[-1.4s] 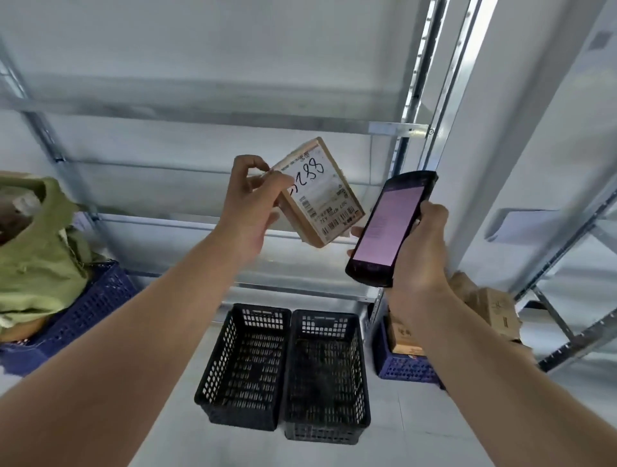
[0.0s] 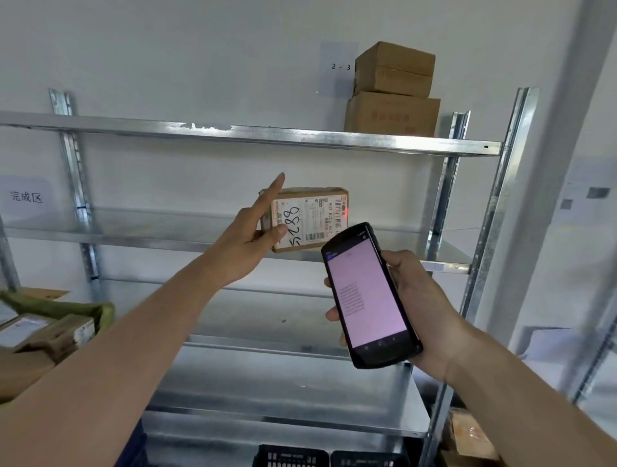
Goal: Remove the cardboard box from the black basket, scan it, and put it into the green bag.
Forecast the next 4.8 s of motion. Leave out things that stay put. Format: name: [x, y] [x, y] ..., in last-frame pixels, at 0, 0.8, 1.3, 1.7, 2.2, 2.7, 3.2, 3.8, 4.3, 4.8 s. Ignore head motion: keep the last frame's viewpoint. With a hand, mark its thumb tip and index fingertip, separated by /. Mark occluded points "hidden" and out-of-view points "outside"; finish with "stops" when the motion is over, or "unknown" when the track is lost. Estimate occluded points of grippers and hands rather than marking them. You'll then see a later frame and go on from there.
small cardboard box marked 5288: [305, 220] [308, 215] [289, 232] [214, 282] outside outside outside outside outside outside
black mobile phone scanner: [369, 296] [366, 297] [358, 278] [283, 315] [19, 362] outside outside outside outside outside
left hand: [285, 226]/[285, 174] [285, 223]/[285, 176] [268, 243]/[260, 210] [193, 293]/[183, 266] outside outside outside outside outside outside
right hand: [379, 254]/[340, 265] [376, 250]/[333, 264] [382, 248]/[347, 250] [298, 286]/[269, 292] [44, 323]/outside outside outside outside outside outside

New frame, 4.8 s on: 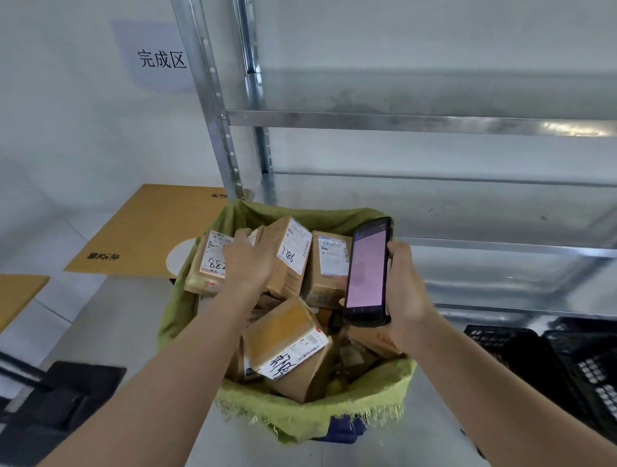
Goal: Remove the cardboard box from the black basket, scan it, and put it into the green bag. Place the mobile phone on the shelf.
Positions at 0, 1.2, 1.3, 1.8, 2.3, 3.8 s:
black mobile phone scanner: [368, 272] outside outside outside outside outside
left hand: [269, 226]/[252, 227] outside outside outside outside outside
right hand: [390, 243]/[356, 254] outside outside outside outside outside

